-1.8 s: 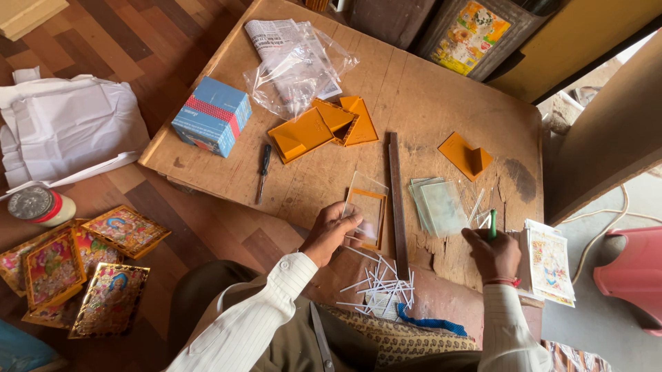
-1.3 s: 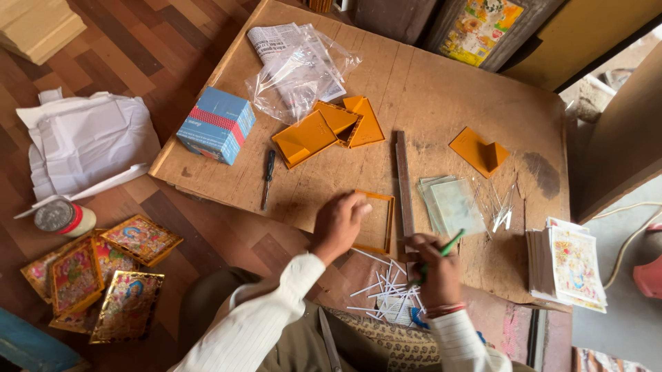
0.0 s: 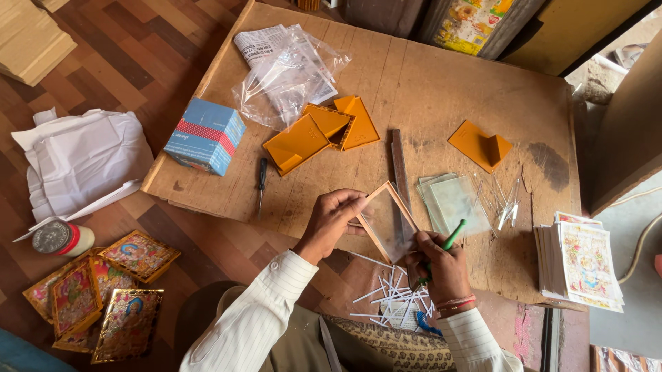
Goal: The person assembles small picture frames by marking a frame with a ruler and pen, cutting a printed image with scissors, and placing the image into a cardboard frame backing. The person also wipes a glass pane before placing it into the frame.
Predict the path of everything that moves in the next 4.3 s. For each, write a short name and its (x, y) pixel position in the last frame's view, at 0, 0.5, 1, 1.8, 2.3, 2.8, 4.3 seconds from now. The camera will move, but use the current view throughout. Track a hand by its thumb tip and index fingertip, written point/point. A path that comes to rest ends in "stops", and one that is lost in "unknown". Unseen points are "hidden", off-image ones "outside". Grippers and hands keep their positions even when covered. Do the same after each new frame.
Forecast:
orange rectangular picture frame: (388, 222) (387, 220) (393, 217) (386, 205) (393, 212) (352, 221) (350, 227)
clear glass pane: (388, 222) (387, 220) (392, 217) (386, 206) (393, 212) (351, 221) (351, 230)
green pen-shaped glass cutter: (449, 241) (448, 239) (443, 239) (435, 242) (446, 241) (473, 232) (523, 282)
left hand: (361, 199)/(367, 201) (366, 210)/(368, 198) (369, 209)/(367, 200) (359, 201)/(355, 199) (366, 206)/(366, 203) (337, 221)/(326, 214) (353, 277)/(358, 270)
right hand: (424, 235)/(416, 238) (418, 233)/(415, 234) (412, 234)/(415, 242) (405, 238)/(404, 228) (418, 233)/(415, 227) (470, 249)/(481, 231) (636, 331)/(633, 330)

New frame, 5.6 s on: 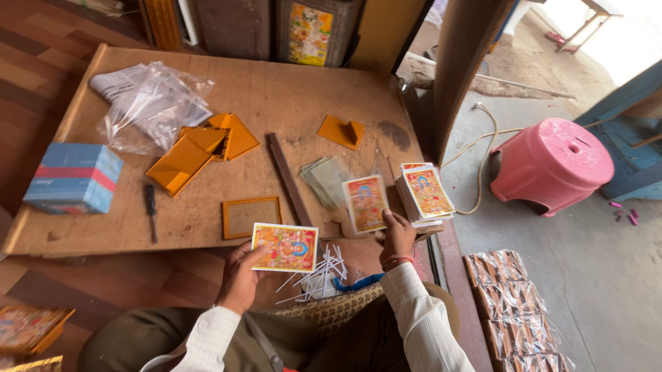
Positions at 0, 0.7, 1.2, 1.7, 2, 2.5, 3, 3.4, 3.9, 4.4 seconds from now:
printed deity picture card: (284, 248) (285, 265) (247, 249) (239, 252) (244, 268) (266, 280) (265, 281) (267, 280) (270, 277) (276, 282)
printed deity picture card: (366, 204) (363, 223) stops
orange-handled scissors: (271, 353) (271, 353) (282, 367) outside (296, 344) (316, 335) (317, 332) (319, 330) (321, 328) (324, 327)
left hand: (265, 248)/(273, 243) (261, 288)/(267, 282) (233, 273)/(239, 265) (226, 274)/(232, 272) (247, 290)/(246, 278) (270, 305)/(271, 291) (268, 307)/(269, 294) (271, 304)/(271, 291) (274, 301)/(277, 288) (278, 307)/(274, 284)
right hand: (388, 212)/(384, 213) (303, 281)/(303, 281) outside outside outside/(275, 358) outside/(293, 355) outside/(293, 353) outside/(297, 352) outside/(298, 352) outside/(299, 349)

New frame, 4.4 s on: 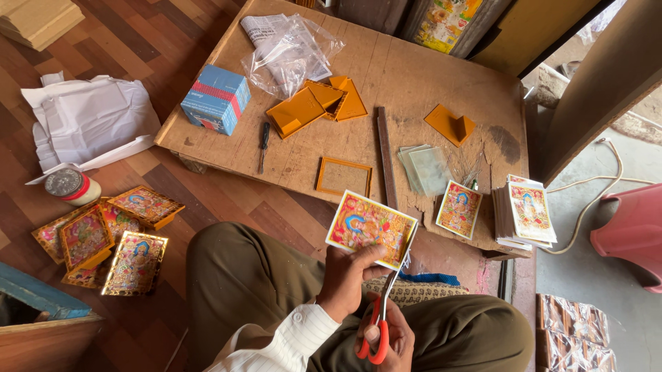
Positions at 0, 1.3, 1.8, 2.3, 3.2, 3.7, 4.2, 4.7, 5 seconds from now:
printed deity picture card: (370, 229) (374, 244) (393, 262) (372, 221) (372, 226) (374, 226) (376, 224) (378, 223) (389, 238)
orange-handled scissors: (386, 291) (388, 296) (423, 278) (371, 305) (375, 303) (377, 302) (379, 299) (380, 298) (389, 300)
left hand: (379, 246)/(378, 227) (380, 262)/(381, 243) (374, 273)/(383, 267) (365, 235)/(371, 226) (366, 240)/(370, 231) (368, 240)/(372, 231) (370, 238)/(374, 230) (372, 237)/(377, 231) (380, 252)/(388, 248)
right hand: (367, 327)/(371, 296) (368, 320)/(377, 296) (396, 293)/(410, 272) (367, 349)/(355, 309) (359, 336)/(361, 306) (360, 335)/(362, 306) (356, 334)/(364, 306) (352, 331)/(366, 306) (366, 335)/(372, 303)

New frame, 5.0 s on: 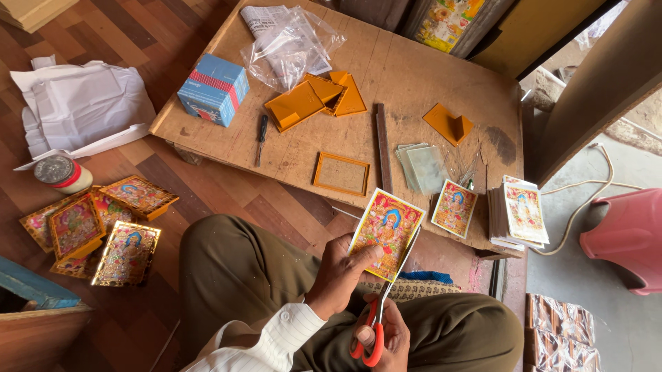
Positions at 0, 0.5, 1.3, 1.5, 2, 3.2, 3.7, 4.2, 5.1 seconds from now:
printed deity picture card: (386, 234) (389, 236) (396, 248) (395, 248) (391, 248) (355, 217) (361, 222) (360, 223) (367, 223)
left hand: (377, 247)/(384, 244) (379, 248)/(386, 245) (384, 261)/(393, 257) (384, 262)/(392, 258) (380, 261)/(388, 257) (365, 235)/(368, 227) (372, 241)/(377, 233) (370, 240)/(372, 227) (377, 241)/(380, 232)
right hand: (359, 329)/(366, 298) (354, 323)/(367, 298) (364, 318)/(377, 293) (363, 316)/(379, 291) (362, 317)/(375, 294) (366, 336)/(357, 295) (358, 325)/(361, 295) (355, 321)/(360, 295) (351, 319)/(364, 297)

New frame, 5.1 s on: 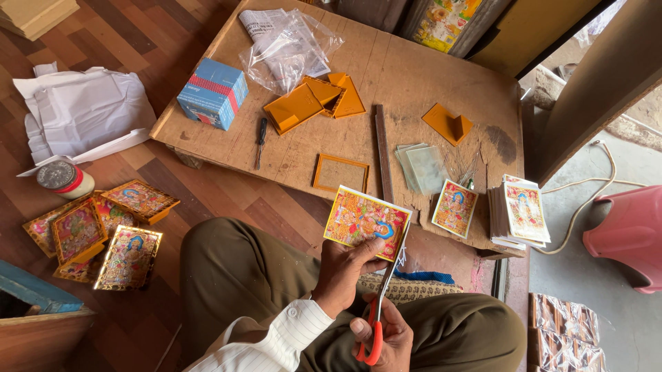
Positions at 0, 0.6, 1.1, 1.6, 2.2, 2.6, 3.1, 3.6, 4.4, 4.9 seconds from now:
printed deity picture card: (367, 223) (372, 235) (370, 240) (387, 248) (372, 214) (375, 217) (374, 218) (377, 216) (389, 232) (389, 234)
orange-handled scissors: (381, 293) (389, 294) (415, 285) (429, 276) (373, 296) (373, 294) (373, 295) (374, 294) (391, 291) (392, 290)
left hand: (378, 241)/(381, 232) (382, 254)/(379, 233) (375, 261)/(380, 248) (372, 271)/(380, 262) (363, 232)/(369, 230) (366, 236)/(374, 236) (365, 237)/(373, 237) (369, 234)/(377, 235) (378, 252)/(386, 248) (380, 254)/(386, 251)
right hand: (352, 320)/(365, 298) (363, 320)/(370, 295) (382, 306)/(390, 292) (390, 281)/(402, 273) (354, 332)/(352, 298) (350, 321)/(354, 299) (348, 320)/(355, 298) (346, 316)/(357, 296) (361, 317)/(371, 291) (357, 315)/(370, 291)

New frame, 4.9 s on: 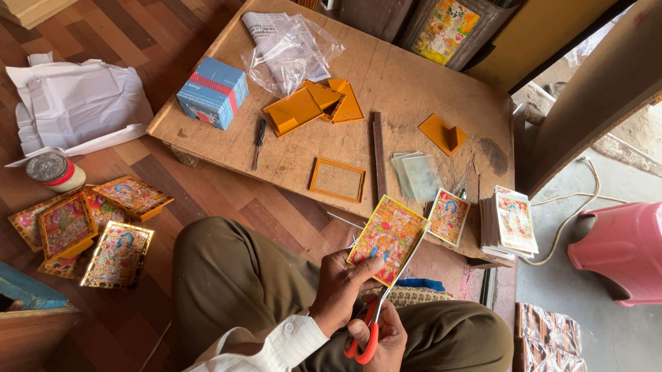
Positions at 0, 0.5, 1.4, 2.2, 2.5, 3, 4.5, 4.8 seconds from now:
printed deity picture card: (388, 240) (396, 254) (351, 253) (327, 158) (325, 161) (324, 157) (329, 155) (336, 147)
orange-handled scissors: (384, 297) (388, 308) (322, 312) stops
left hand: (378, 260)/(385, 257) (383, 272)/(390, 269) (330, 232)/(331, 227) (304, 159)/(304, 143) (302, 160)/(303, 145) (305, 161)/(308, 150) (310, 153)/(309, 145) (317, 143)/(316, 140)
right hand: (353, 321)/(365, 296) (361, 313)/(369, 298) (380, 278)/(398, 246) (345, 171)/(351, 167) (343, 173)/(348, 169) (337, 168)/(349, 157) (421, 131)/(448, 106) (429, 108)/(435, 82)

